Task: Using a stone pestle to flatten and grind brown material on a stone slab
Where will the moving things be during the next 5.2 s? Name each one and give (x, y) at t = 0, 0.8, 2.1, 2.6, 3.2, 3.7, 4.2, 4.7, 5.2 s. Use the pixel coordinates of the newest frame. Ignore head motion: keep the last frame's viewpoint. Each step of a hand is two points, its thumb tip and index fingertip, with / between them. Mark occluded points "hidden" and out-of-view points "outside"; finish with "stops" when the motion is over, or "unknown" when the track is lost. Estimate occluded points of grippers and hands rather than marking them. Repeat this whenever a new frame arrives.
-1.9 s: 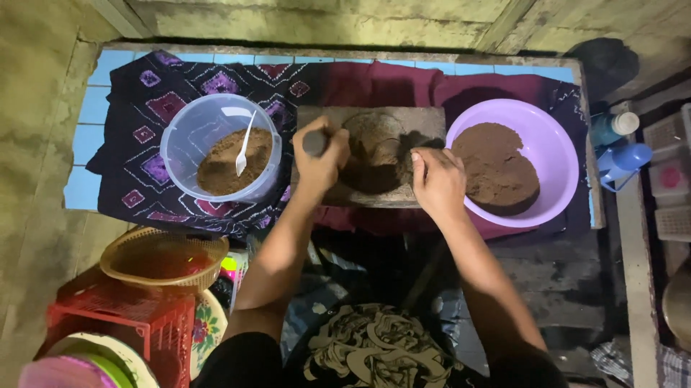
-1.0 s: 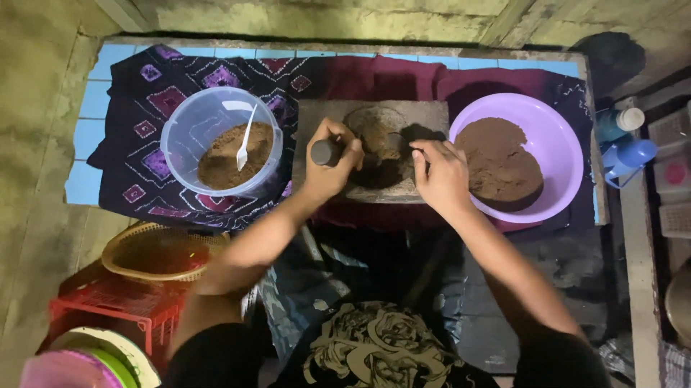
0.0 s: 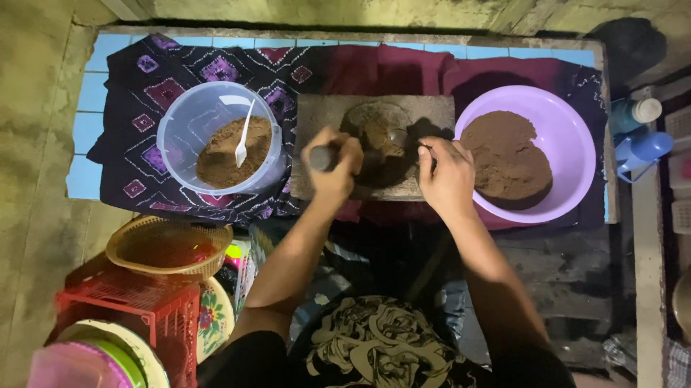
long dark pestle: (336, 157) (346, 154) (303, 152) (302, 151) (301, 150) (302, 150) (301, 145) (305, 138) (303, 139)
metal spoon: (409, 141) (410, 142) (407, 142) (404, 154) (404, 153) (399, 151) (400, 155) (399, 150) (401, 139)
left hand: (358, 139)/(349, 161) (367, 129)/(356, 154) (254, 134)/(257, 157) (248, 130)/(255, 154) (244, 129)/(256, 150) (246, 127)/(256, 149) (242, 123)/(254, 137) (254, 126)/(249, 133) (251, 126)/(247, 131)
right hand: (422, 149)/(421, 143) (424, 148)/(419, 143) (427, 148)/(419, 142) (420, 167)/(412, 161) (423, 163)/(416, 159) (417, 158)/(409, 155) (417, 170)/(411, 166) (411, 165)/(408, 162) (413, 159)/(408, 152)

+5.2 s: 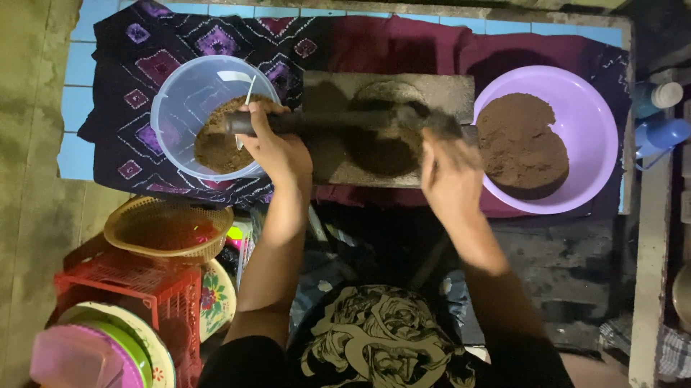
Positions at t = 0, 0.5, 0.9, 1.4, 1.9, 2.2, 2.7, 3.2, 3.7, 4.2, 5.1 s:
metal spoon: (416, 123) (408, 134) (401, 150) (417, 116) (374, 155) (404, 147) (411, 140) (399, 149) (402, 141) (385, 145) (403, 130)
right hand: (429, 145)/(423, 137) (420, 152)/(423, 158) (412, 152)/(406, 155) (435, 126)/(424, 129) (384, 170)/(376, 169) (416, 155)/(414, 154) (413, 144)/(421, 146) (411, 138)/(415, 152) (413, 139)/(412, 140) (399, 160)/(393, 160) (416, 137)/(414, 141)

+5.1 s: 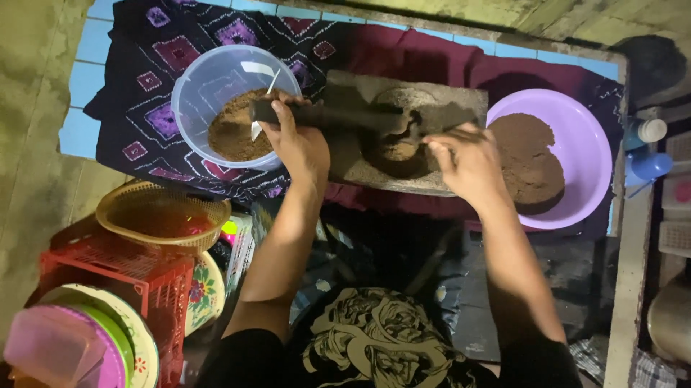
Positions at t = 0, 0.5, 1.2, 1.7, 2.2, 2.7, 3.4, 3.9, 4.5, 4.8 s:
long dark pestle: (327, 115) (326, 117) (329, 116) (332, 115) (328, 111) (331, 105) (385, 99) (370, 97) (367, 107) (363, 122)
metal spoon: (420, 136) (417, 140) (426, 134) (421, 124) (396, 145) (404, 152) (418, 163) (421, 143) (430, 139) (430, 137)
left hand: (274, 104)/(270, 99) (271, 102)/(266, 93) (274, 101)/(270, 96) (277, 100)/(275, 95) (285, 95)/(282, 85) (303, 86)/(295, 77) (392, 80)/(387, 70) (390, 69)/(378, 108) (382, 70)/(367, 92) (385, 90)/(381, 112)
right hand: (433, 143)/(429, 147) (422, 143)/(413, 149) (443, 139)/(435, 139) (431, 126)/(425, 126) (427, 134)/(418, 153) (412, 170)/(401, 168) (435, 161)/(429, 161) (432, 153)/(424, 159) (445, 147)/(439, 146) (443, 146)/(437, 142)

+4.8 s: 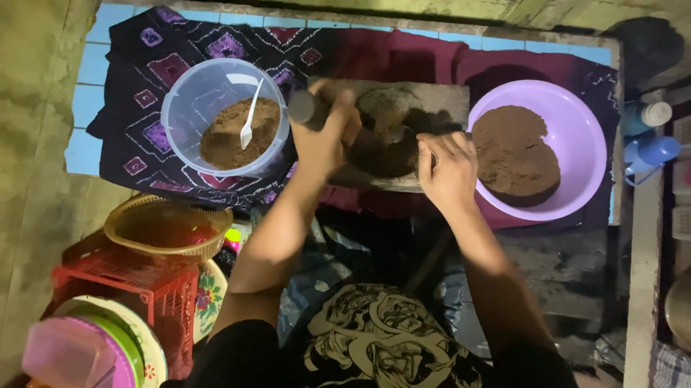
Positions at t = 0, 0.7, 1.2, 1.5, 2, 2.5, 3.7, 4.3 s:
long dark pestle: (333, 125) (346, 141) (335, 140) (332, 139) (336, 137) (350, 151) (364, 120) (371, 154)
metal spoon: (409, 135) (414, 136) (414, 135) (416, 135) (418, 133) (419, 130) stops
left hand: (351, 93)/(349, 114) (365, 117)/(358, 143) (358, 117)/(351, 144) (349, 107)/(344, 139) (367, 111)/(358, 137) (381, 134)/(371, 159) (393, 100)/(383, 125) (397, 132)/(385, 153)
right hand: (422, 143)/(416, 140) (420, 141)/(420, 145) (422, 142)/(420, 143) (424, 141)/(420, 139) (427, 138)/(423, 133) (428, 139)/(429, 145) (436, 135)/(435, 130) (438, 135)/(436, 132)

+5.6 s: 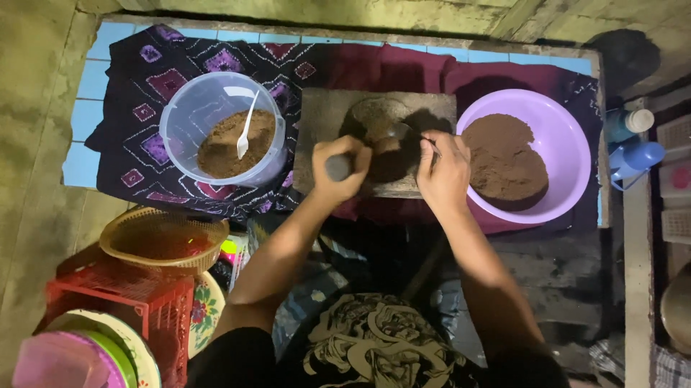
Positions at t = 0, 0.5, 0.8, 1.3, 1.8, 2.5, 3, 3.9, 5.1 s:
long dark pestle: (350, 164) (332, 170) (340, 164) (338, 154) (313, 150) (324, 144) (336, 150) (344, 156) (336, 140)
metal spoon: (412, 135) (411, 134) (411, 134) (410, 133) (399, 138) (404, 138) (406, 134) stops
left hand: (369, 153)/(362, 162) (348, 152)/(351, 172) (363, 147)/(360, 168) (358, 126)/(357, 153) (307, 128)/(306, 154) (335, 118)/(331, 145) (364, 138)/(353, 161) (369, 144)/(364, 167) (368, 126)/(357, 152)
right hand: (425, 141)/(423, 138) (422, 141)/(422, 139) (423, 142)/(422, 138) (423, 141)/(417, 137) (411, 149)/(404, 141) (416, 148)/(408, 145) (417, 144)/(410, 143) (415, 145)/(414, 144) (415, 144)/(417, 154)

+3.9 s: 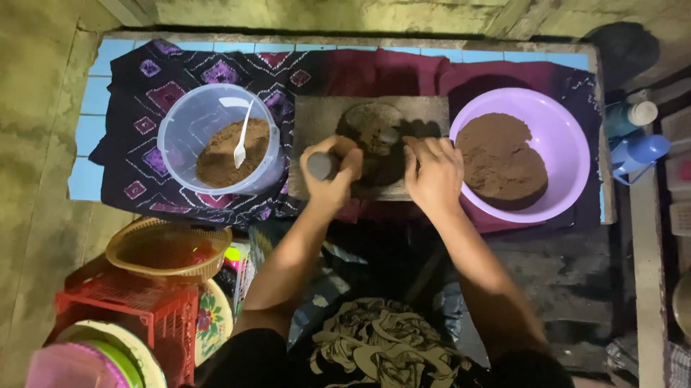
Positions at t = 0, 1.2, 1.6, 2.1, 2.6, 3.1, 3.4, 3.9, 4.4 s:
long dark pestle: (334, 163) (326, 147) (345, 143) (329, 158) (334, 142) (341, 137) (342, 143) (330, 144) (345, 134)
metal spoon: (399, 138) (401, 138) (402, 141) (401, 139) (407, 131) stops
left hand: (358, 150)/(354, 173) (357, 132)/(347, 158) (365, 123)/(360, 143) (351, 145)/(341, 169) (362, 126)/(345, 149) (365, 121)/(352, 141) (371, 130)/(365, 153) (353, 125)/(348, 145) (367, 113)/(364, 135)
right hand: (407, 148)/(407, 147) (408, 148)/(411, 157) (408, 148)/(408, 151) (406, 148)/(410, 154) (416, 147)/(411, 142) (421, 146)/(413, 137) stops

